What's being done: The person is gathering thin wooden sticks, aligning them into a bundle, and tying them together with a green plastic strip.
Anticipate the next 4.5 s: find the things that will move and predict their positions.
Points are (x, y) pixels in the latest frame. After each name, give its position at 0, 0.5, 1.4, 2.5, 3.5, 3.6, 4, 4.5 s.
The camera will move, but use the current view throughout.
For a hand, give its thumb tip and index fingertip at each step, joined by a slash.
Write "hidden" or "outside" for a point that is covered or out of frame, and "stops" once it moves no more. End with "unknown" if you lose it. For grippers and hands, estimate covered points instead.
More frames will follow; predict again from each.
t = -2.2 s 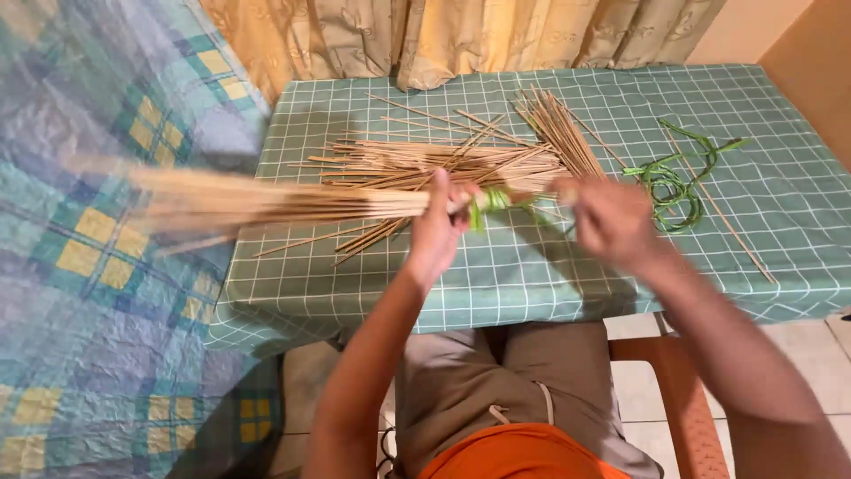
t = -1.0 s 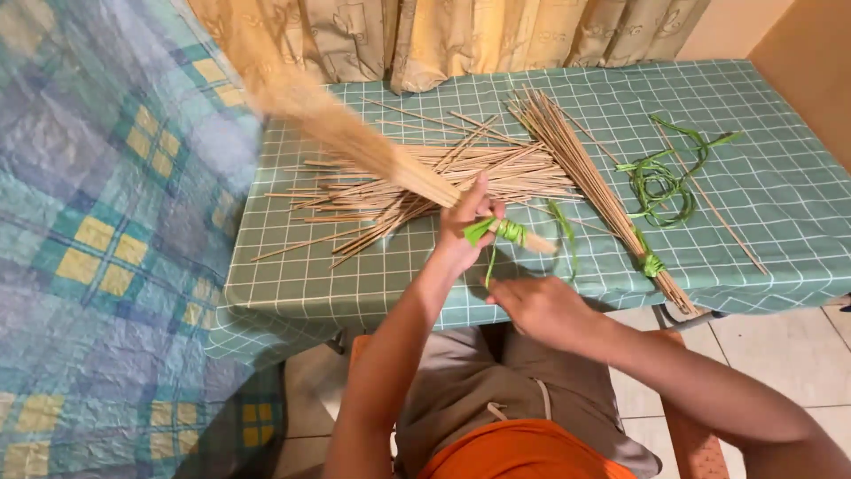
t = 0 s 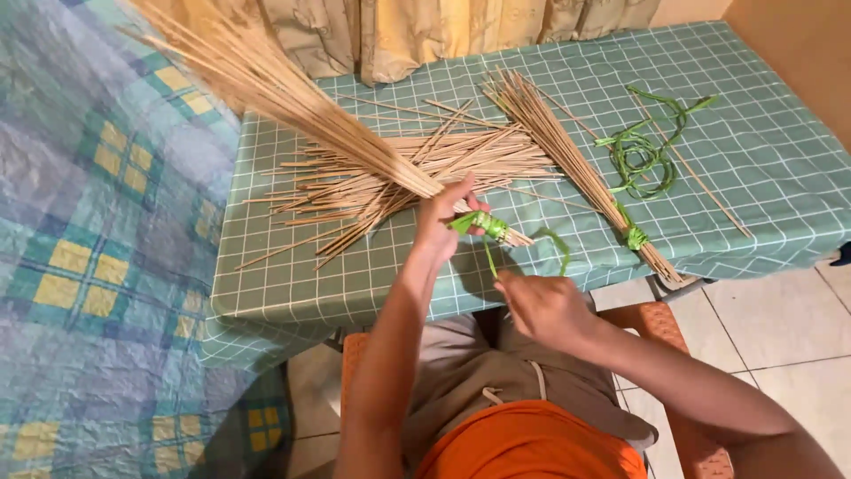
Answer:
bundle of wooden sticks: (359, 144) (429, 134) (434, 125) (409, 151) (392, 172) (391, 170) (364, 203) (365, 171)
green plastic strip: (491, 226) (493, 257) (485, 240) (504, 248) (481, 256) (482, 258) (478, 226) (483, 247)
left hand: (466, 171)/(472, 205) (506, 199)/(500, 218) (481, 167)/(492, 185) (471, 196)/(472, 187) (473, 232)/(452, 212) (477, 232)/(457, 210) (451, 216)/(430, 204) (482, 241)/(458, 218)
right hand: (509, 286)/(500, 283) (517, 215)/(515, 214) (478, 299)/(473, 285) (513, 219)/(511, 215) (536, 207)/(537, 208) (527, 210)/(531, 207) (494, 245)/(500, 237) (496, 242)/(503, 247)

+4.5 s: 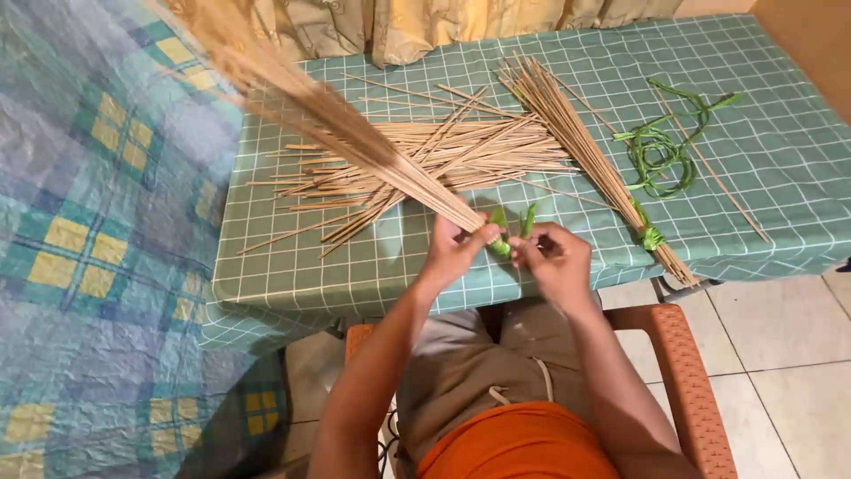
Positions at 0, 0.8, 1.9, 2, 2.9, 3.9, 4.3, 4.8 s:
bundle of wooden sticks: (379, 157) (377, 194) (388, 167) (392, 165) (371, 212) (365, 207) stops
green plastic strip: (500, 242) (503, 229) (520, 242) (520, 239) (513, 242) (509, 239) stops
left hand: (500, 236)/(474, 211) (476, 207)/(453, 201) (516, 241)/(499, 225) (517, 239)/(504, 226) (516, 244)/(511, 224) (507, 232)/(504, 222) (506, 236)/(499, 226) (494, 223)/(488, 217)
right hand: (514, 238)/(522, 243) (515, 246)/(520, 249) (526, 239)/(541, 241) (524, 237)/(541, 238) (518, 241)/(532, 232) (509, 245)/(520, 237) stops

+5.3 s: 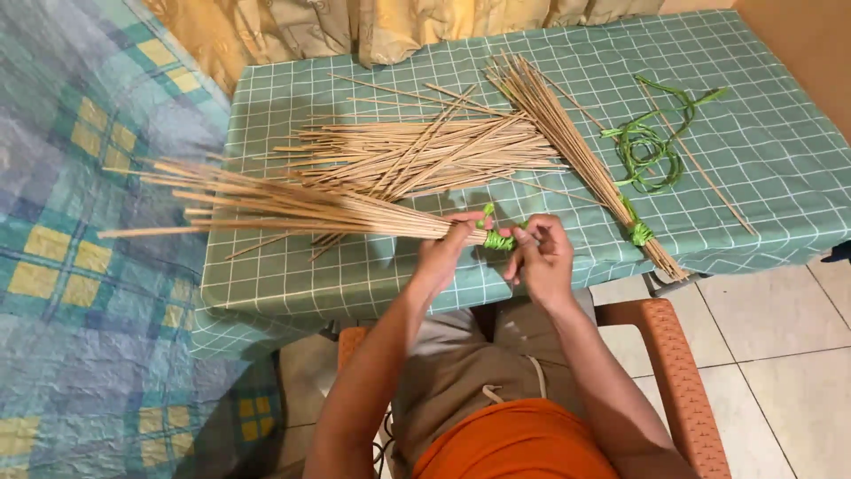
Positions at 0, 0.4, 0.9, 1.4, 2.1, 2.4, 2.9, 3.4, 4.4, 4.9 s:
bundle of wooden sticks: (346, 213) (355, 205) (348, 215) (342, 216) (344, 220) (346, 215) (335, 218) (331, 237) (339, 218) (350, 207)
left hand: (475, 226)/(482, 215) (491, 223)/(479, 212) (492, 223)/(487, 216) (489, 226)/(487, 216) (502, 239)/(508, 227) (499, 234)/(504, 224) (496, 236)/(502, 226) (500, 243)/(506, 237) (489, 233)/(497, 232) (488, 224)/(495, 219)
right hand: (523, 228)/(529, 229) (507, 233)/(533, 222) (508, 235)/(511, 235) (501, 238)/(500, 232) (506, 238)/(509, 225) (510, 241)/(509, 226) (508, 246)/(505, 236) (508, 242)/(507, 227) (516, 235)/(518, 234) (522, 241)/(521, 241)

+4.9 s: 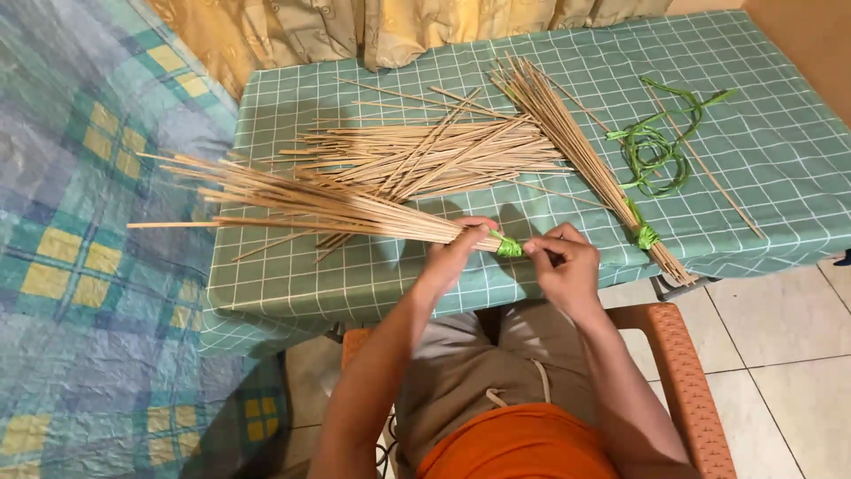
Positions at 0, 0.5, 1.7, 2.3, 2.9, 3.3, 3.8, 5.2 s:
bundle of wooden sticks: (352, 213) (395, 158) (619, 120) (581, 138) stops
green plastic strip: (508, 246) (514, 268) (664, 182) (662, 221) stops
small bunch of thin wooden sticks: hidden hidden hidden hidden (438, 172) (439, 175) (503, 182) (470, 183)
left hand: (492, 228)/(500, 222) (501, 250)/(495, 252) (452, 215)/(454, 229) (428, 202)/(451, 199) (438, 204)/(455, 205) (437, 204)/(454, 204) (443, 200)/(453, 214) (461, 212)/(472, 208)
right hand: (527, 245)/(526, 245) (488, 267)/(500, 219) (650, 194)/(648, 171) (556, 184)/(540, 164) (502, 154)/(500, 150) (525, 159)/(516, 158) (564, 168)/(557, 168) (536, 198)/(524, 188)

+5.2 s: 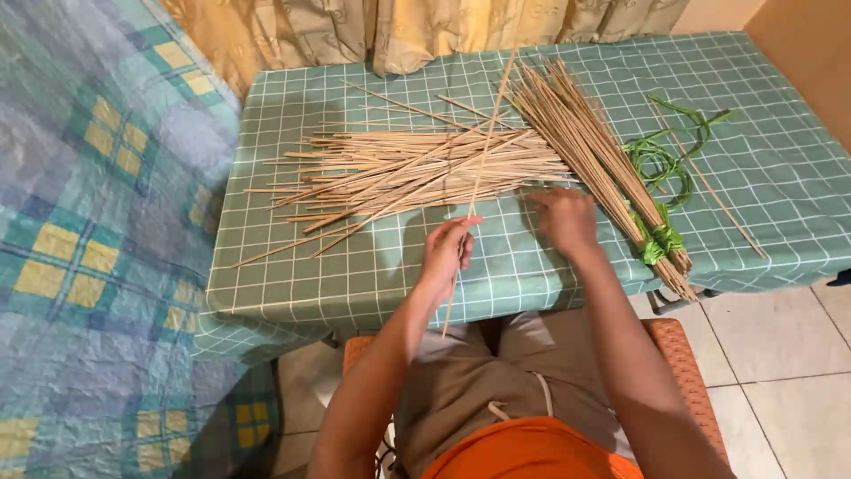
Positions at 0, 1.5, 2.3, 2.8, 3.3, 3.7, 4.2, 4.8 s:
small bunch of thin wooden sticks: (477, 193) (460, 213) (436, 213) (419, 202) (464, 218) (450, 236) (451, 228) (466, 230)
thin wooden stick: hidden hidden (501, 149) (706, 50) (490, 217) (461, 229) hidden hidden
thin wooden stick: hidden (402, 278) (402, 278) (402, 278) (402, 278) (402, 278) (412, 271) (534, 301)
left hand: (467, 222)/(478, 218) (465, 214)/(468, 220) (435, 207)/(449, 219) (418, 204)/(431, 231) (474, 216)/(482, 231) (433, 202)/(466, 201) (452, 209)/(459, 231) (464, 218)/(466, 246)
right hand: (541, 210)/(529, 199) (499, 161)/(485, 148) (540, 134)/(528, 134) (693, 50)/(744, 30) (515, 146)/(535, 115) (493, 188)/(489, 186) (479, 211)/(482, 211) (535, 214)/(540, 196)

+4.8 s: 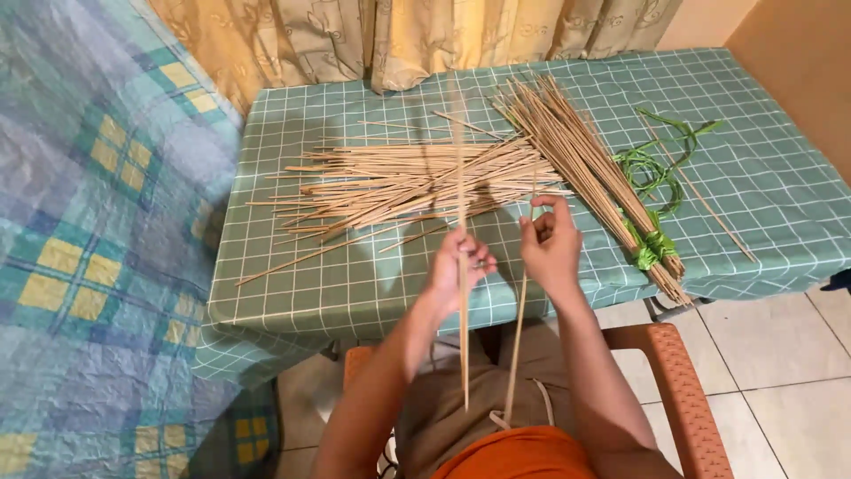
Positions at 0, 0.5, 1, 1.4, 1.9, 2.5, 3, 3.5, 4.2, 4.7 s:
small bunch of thin wooden sticks: (463, 239) (490, 254) (487, 248) (447, 228) (437, 220) (449, 209) (499, 206) (515, 217) (474, 228) (474, 226)
thin wooden stick: (523, 293) (489, 297) (468, 279) hidden hidden hidden hidden hidden hidden hidden
thin wooden stick: hidden hidden hidden hidden hidden (597, 179) (518, 215) hidden hidden hidden
left hand: (460, 228)/(462, 255) (492, 244)/(499, 267) (480, 232)/(505, 263) (447, 223)/(458, 250) (436, 227)/(452, 251) (446, 222)/(469, 245) (499, 218)/(534, 229) (523, 221)/(535, 222) (473, 239)/(490, 246) (478, 244)/(495, 234)
right hand: (529, 223)/(533, 205) (509, 228)/(517, 208) (515, 138)/(509, 118) (513, 123)/(509, 100) (486, 146)/(474, 121) (609, 193)/(610, 200) (524, 285)/(524, 275) (530, 293)/(529, 284) (519, 319)/(514, 308) (529, 301)/(521, 295)

